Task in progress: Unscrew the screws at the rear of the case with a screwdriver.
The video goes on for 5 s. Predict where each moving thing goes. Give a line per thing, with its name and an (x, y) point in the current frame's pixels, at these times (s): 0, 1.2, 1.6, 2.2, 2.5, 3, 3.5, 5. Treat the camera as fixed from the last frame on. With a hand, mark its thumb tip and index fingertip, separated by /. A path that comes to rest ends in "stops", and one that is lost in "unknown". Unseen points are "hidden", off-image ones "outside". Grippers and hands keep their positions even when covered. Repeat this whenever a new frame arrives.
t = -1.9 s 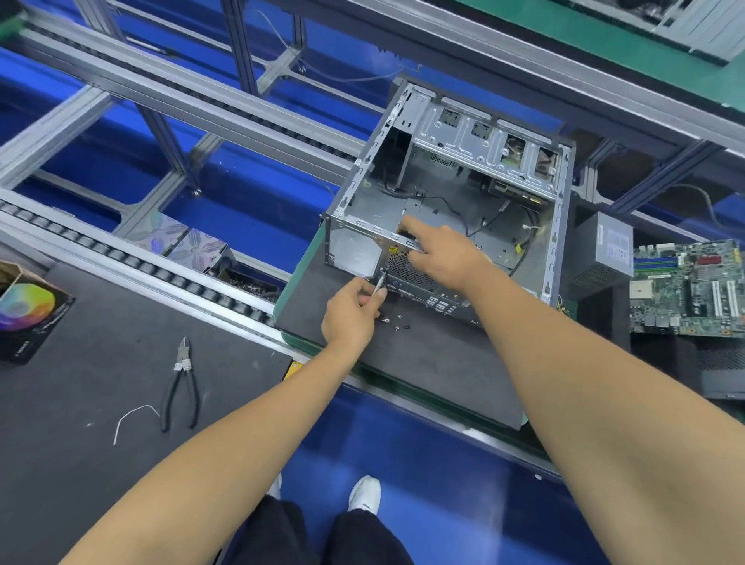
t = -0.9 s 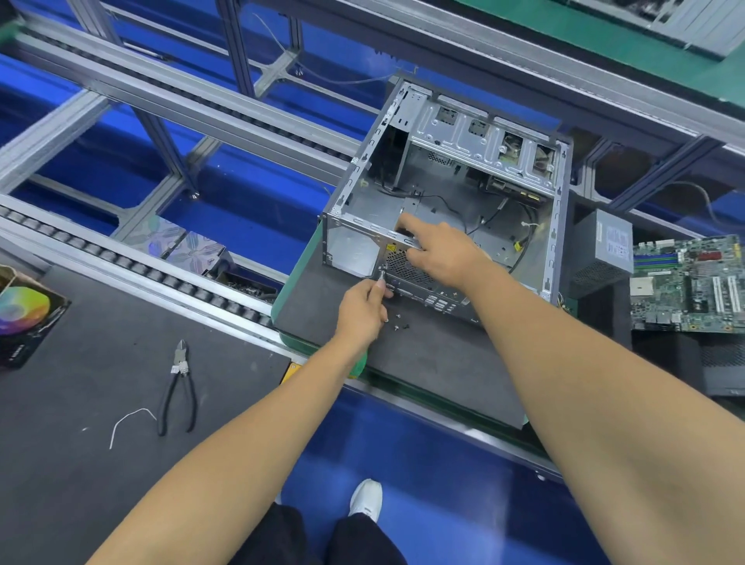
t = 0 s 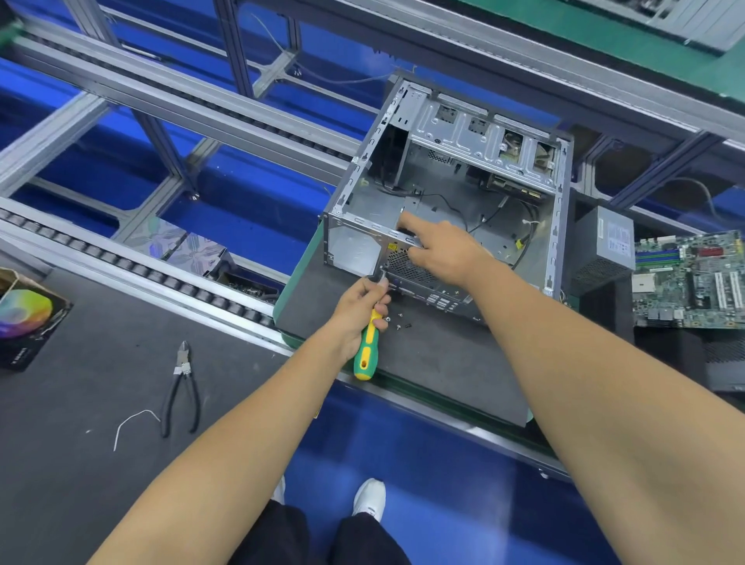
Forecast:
green and yellow screwdriver: (371, 332) (359, 357) (366, 330) (328, 343) (368, 330) (359, 363) (375, 288) (366, 328)

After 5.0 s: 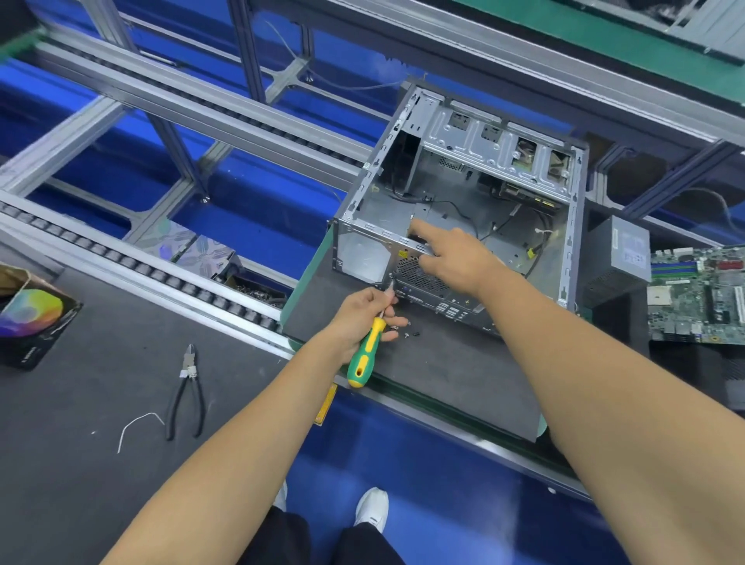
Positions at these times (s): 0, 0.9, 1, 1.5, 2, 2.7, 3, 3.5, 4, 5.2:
green and yellow screwdriver: (374, 335) (369, 335) (370, 335) (373, 344) (369, 339) (367, 348) (366, 347) (366, 368) hidden (311, 332)
left hand: (392, 288)/(393, 302) (390, 284)/(398, 298) (387, 283)/(398, 299) (398, 287)/(388, 298) (384, 280)/(399, 296) (390, 282)/(390, 296) (382, 281)/(396, 295) (396, 279)/(391, 290) (395, 278)/(392, 284) (397, 319)/(384, 317)

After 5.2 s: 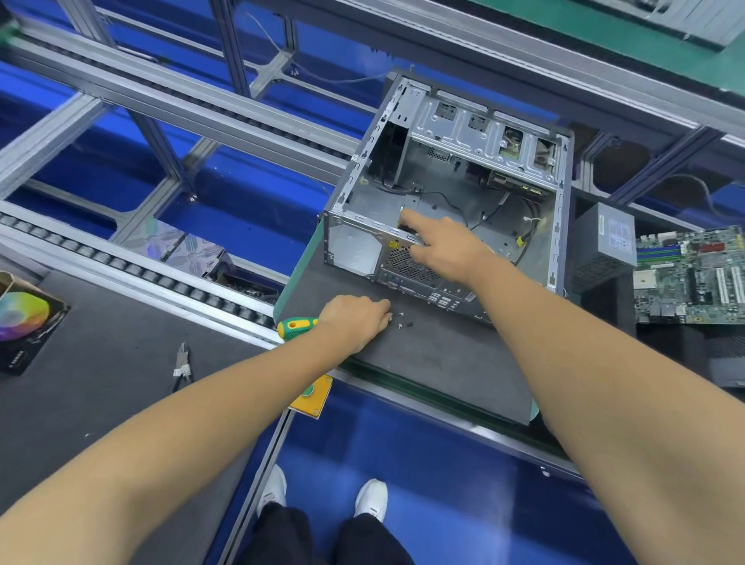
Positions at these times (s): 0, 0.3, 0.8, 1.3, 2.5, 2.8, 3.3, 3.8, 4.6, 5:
green and yellow screwdriver: (305, 326) (287, 328) (293, 322) (300, 316) (383, 364) (414, 345) (412, 360) (406, 360) (402, 355) (403, 353)
left hand: (390, 310)/(377, 309) (377, 307)/(366, 303) (377, 300)/(369, 303) (387, 303)/(375, 300) (405, 290)/(408, 301) (420, 319)/(422, 310) (431, 308)/(430, 293) (427, 308)/(430, 294) stops
right hand: (417, 250)/(407, 233) (417, 249)/(405, 233) (417, 250)/(406, 234) (417, 250)/(406, 234) (414, 251)/(403, 233) (415, 251)/(405, 234) (429, 263)/(401, 226) (444, 264)/(403, 227) stops

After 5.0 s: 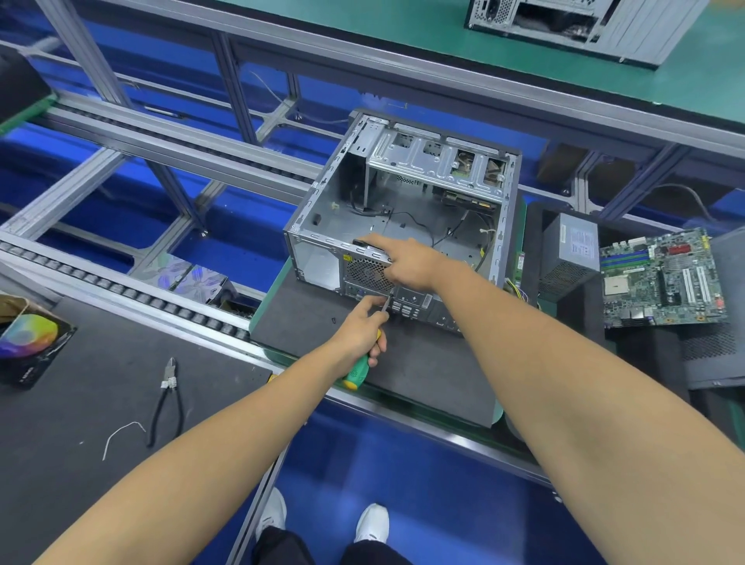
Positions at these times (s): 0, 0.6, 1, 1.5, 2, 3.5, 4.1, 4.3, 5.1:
green and yellow screwdriver: (364, 359) (366, 360) (371, 355) (379, 373) (377, 347) (376, 352) (372, 347) stops
left hand: (382, 314)/(388, 302) (385, 313)/(384, 312) (390, 314)/(377, 324) (393, 305)/(387, 323) (391, 345)/(381, 324) (384, 328)/(375, 341) (370, 323)/(383, 351) (368, 322)/(388, 349) (369, 320)/(382, 346)
right hand: (393, 271)/(356, 241) (394, 270)/(356, 240) (392, 270)/(356, 240) (395, 271)/(355, 241) (392, 273)/(357, 241) (393, 271)/(371, 240) (393, 269)/(376, 240) (395, 273)/(376, 258) (392, 271)/(376, 248)

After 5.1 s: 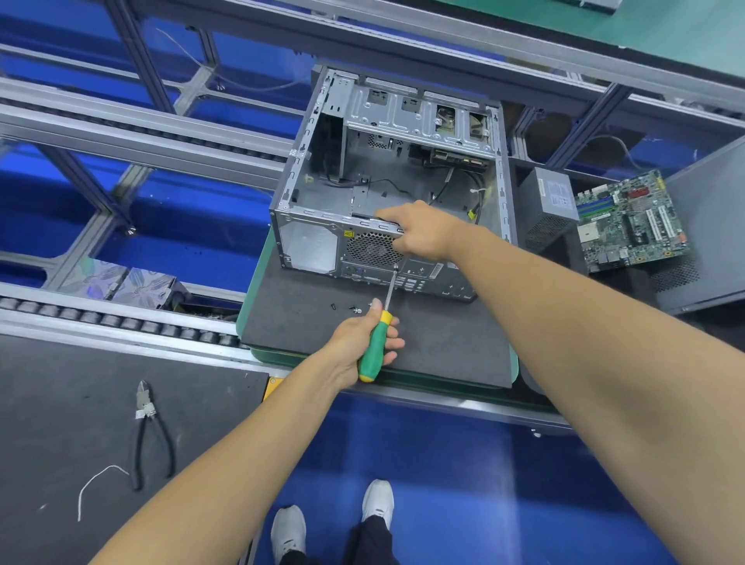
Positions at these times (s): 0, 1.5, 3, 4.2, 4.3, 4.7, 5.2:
left hand: (379, 300)/(396, 326) (398, 305)/(380, 327) (377, 304)/(402, 327) (388, 307)/(390, 327) (379, 306)/(397, 325) (399, 311)/(378, 320) (389, 306)/(379, 316)

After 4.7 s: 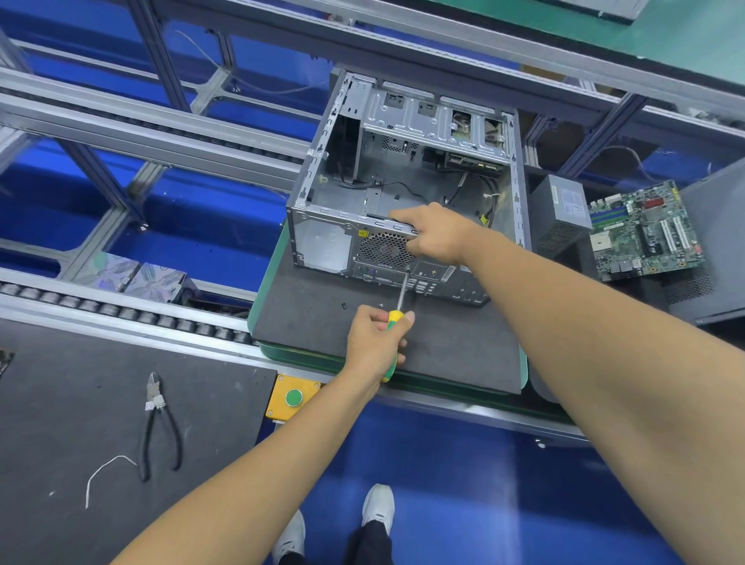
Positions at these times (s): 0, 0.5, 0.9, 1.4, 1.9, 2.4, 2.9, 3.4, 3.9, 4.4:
left hand: (410, 312)/(388, 320) (400, 307)/(389, 316) (395, 308)/(403, 324) (400, 307)/(398, 325) (404, 312)/(389, 324) (408, 310)/(396, 319) (391, 302)/(399, 319) (398, 303)/(407, 322) (396, 310)/(405, 300) (392, 307)/(401, 293)

